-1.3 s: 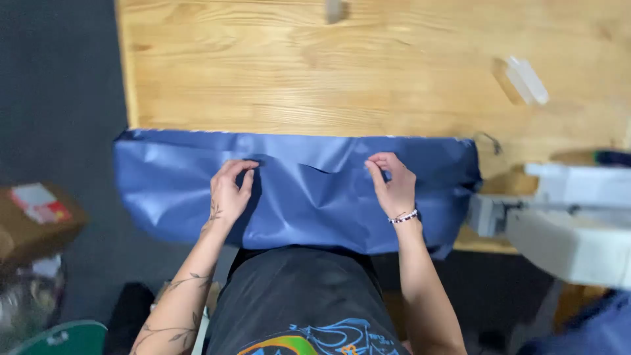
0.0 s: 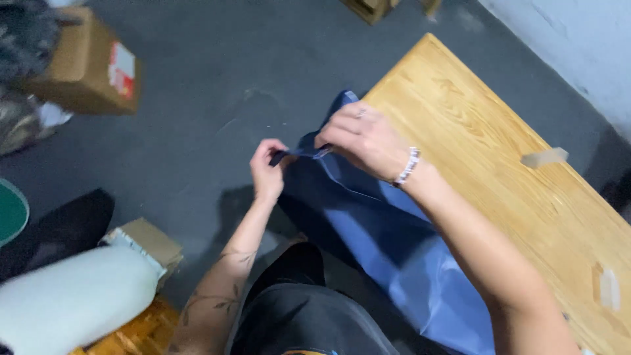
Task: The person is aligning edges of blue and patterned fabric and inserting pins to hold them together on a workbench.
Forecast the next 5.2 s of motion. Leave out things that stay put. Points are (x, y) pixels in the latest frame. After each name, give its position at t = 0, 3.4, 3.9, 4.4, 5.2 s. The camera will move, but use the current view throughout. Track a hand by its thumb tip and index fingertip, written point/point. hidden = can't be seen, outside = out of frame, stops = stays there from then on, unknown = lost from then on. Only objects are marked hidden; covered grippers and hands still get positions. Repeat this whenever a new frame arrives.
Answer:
blue fabric piece with cat-print panel: (394, 237) (243, 293) (348, 220) (375, 198) (389, 199)
left hand: (296, 155)/(284, 148) (94, 125)/(104, 119) unknown
right hand: (320, 147)/(321, 147) outside outside (546, 290)/(547, 293) (530, 269)/(534, 275)

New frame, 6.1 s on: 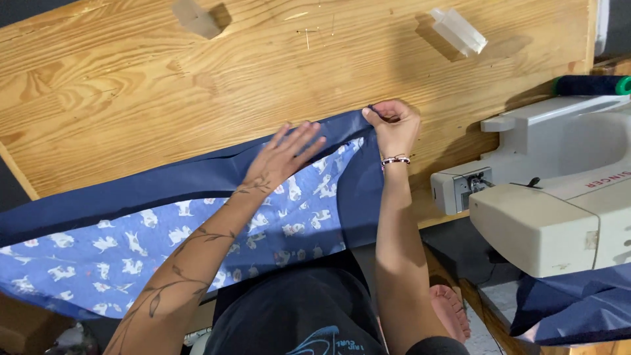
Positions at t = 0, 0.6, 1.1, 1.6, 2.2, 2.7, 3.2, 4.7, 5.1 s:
blue fabric piece with cat-print panel: (202, 222) (197, 225) (191, 226) (187, 227) (195, 226) (190, 224) (189, 226) (198, 222) (195, 224)
sewing pin: (333, 28) (333, 28) (333, 28) (333, 28) (333, 28) (334, 31) (335, 118) (340, 124) (344, 124)
left hand: (312, 162)/(326, 140) (309, 161)/(321, 137) (310, 160)/(317, 130) (286, 142)/(283, 138) (303, 128)/(305, 127) (302, 129)/(305, 129) (304, 126)/(306, 128) (325, 124)/(330, 123) (324, 124)/(330, 125)
right hand: (365, 110)/(372, 106) (327, 118)/(343, 103) (323, 155)/(357, 119) (312, 153)/(357, 115) (322, 143)/(360, 115) (340, 33)/(341, 37) (338, 116)/(338, 116) (347, 124)/(346, 119) (351, 124)/(349, 118)

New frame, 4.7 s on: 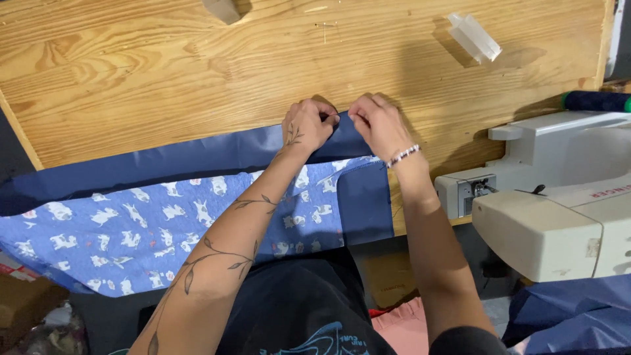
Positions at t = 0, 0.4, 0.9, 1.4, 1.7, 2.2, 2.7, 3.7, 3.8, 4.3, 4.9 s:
blue fabric piece with cat-print panel: (197, 202) (194, 204) (195, 201) (197, 203) (198, 204) (199, 207) (197, 212) (209, 205) (212, 208) stops
sewing pin: (348, 114) (351, 115) (351, 115) (351, 117) (347, 120) (350, 121) (348, 133) (348, 133) hidden hidden hidden
left hand: (332, 115)/(337, 115) (331, 115)/(337, 117) (331, 117)/(338, 120) (332, 116)/(339, 117) (334, 118)/(339, 116) (332, 121)/(344, 118) (318, 127)/(324, 118) (258, 151)/(258, 140) (258, 149)/(259, 140) (254, 150)/(256, 143) (255, 154)/(252, 145)
right hand: (354, 117)/(353, 112) (358, 118)/(357, 111) (355, 122)/(355, 116) (353, 123)/(354, 118) (351, 122)/(349, 117) (352, 118)/(352, 116) (354, 121)/(360, 95) (394, 133)/(399, 117) (357, 152)/(381, 124) (327, 169)/(381, 133) (327, 34)/(336, 15)

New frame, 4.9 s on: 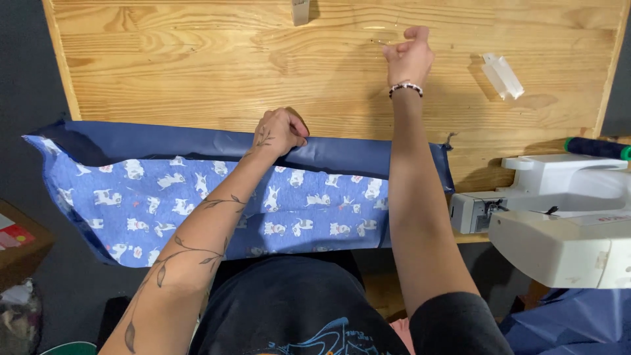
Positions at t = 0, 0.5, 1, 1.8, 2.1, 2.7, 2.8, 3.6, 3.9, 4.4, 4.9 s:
sewing pin: (383, 43) (395, 92) (316, 139) (312, 139) stops
sewing pin: hidden hidden hidden hidden hidden (379, 42) (379, 42) (362, 71) (373, 98) (223, 135) (221, 135)
left hand: (306, 145)/(306, 137) (302, 141)/(306, 133) (303, 143)/(306, 132) (297, 137)/(308, 134) (300, 138)/(311, 142) (255, 138)/(262, 133) (232, 135)/(236, 131) (210, 142)/(208, 130) (206, 137)/(203, 129) stops
right hand: (391, 52)/(403, 38) (399, 93)/(401, 92) (324, 145)/(323, 141) (318, 144)/(316, 142) (317, 146)/(316, 143) (367, 69)/(380, 69) (378, 52)/(397, 45) (369, 73)/(366, 71) (376, 97)/(373, 94) (225, 140)/(226, 135) (227, 141)/(226, 136)

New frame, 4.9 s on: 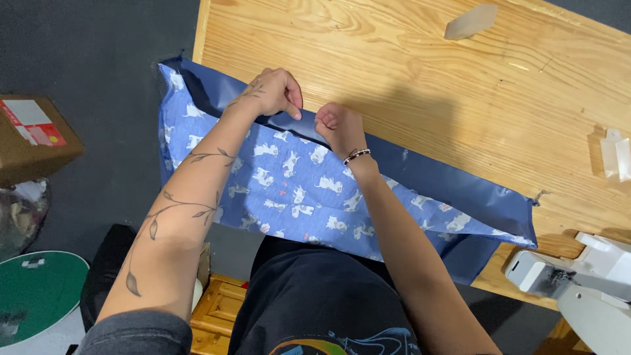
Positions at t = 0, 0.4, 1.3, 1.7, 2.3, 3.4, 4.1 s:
blue fabric piece with cat-print panel: (325, 182) (324, 181) (329, 189) (358, 201) (340, 193) (285, 185) (284, 175)
sewing pin: (314, 119) (309, 117) (346, 142) stops
left hand: (299, 119)/(300, 108) (297, 117)/(302, 112) (304, 118)/(310, 119) (346, 138)/(353, 138) (240, 82)/(211, 44) (209, 80)/(198, 73) (218, 87)/(206, 78)
right hand: (316, 126)/(317, 122) (311, 120)/(312, 116) (330, 122)/(349, 109) (376, 166)/(380, 157) (345, 152)/(335, 141) (224, 84)/(223, 60) (220, 76)/(222, 72)

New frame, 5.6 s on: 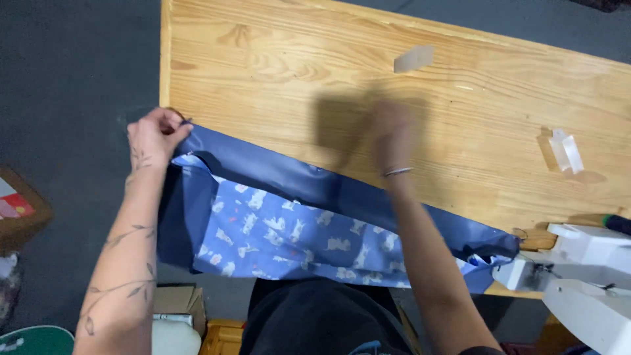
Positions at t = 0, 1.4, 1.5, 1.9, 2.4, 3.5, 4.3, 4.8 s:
blue fabric piece with cat-print panel: (320, 227) (306, 228) (304, 225) (307, 228) (305, 228) (316, 230) (324, 226) (317, 226)
sewing pin: hidden (371, 115) (286, 130) (214, 138) (209, 141) (209, 138) (203, 134) (203, 134)
left hand: (189, 128)/(180, 122) (200, 136)/(183, 131) (197, 138)/(183, 129) (199, 137)/(188, 130) (199, 134)/(195, 128) (189, 128)/(193, 127) (185, 123)/(180, 118) (190, 167)/(184, 163)
right hand: (376, 124)/(376, 111) (401, 111)/(402, 119) (289, 127)/(292, 123) (217, 140)/(215, 135) (217, 140)/(216, 137) (212, 137)/(213, 136) (276, 150)/(279, 143) (306, 151)/(309, 146)

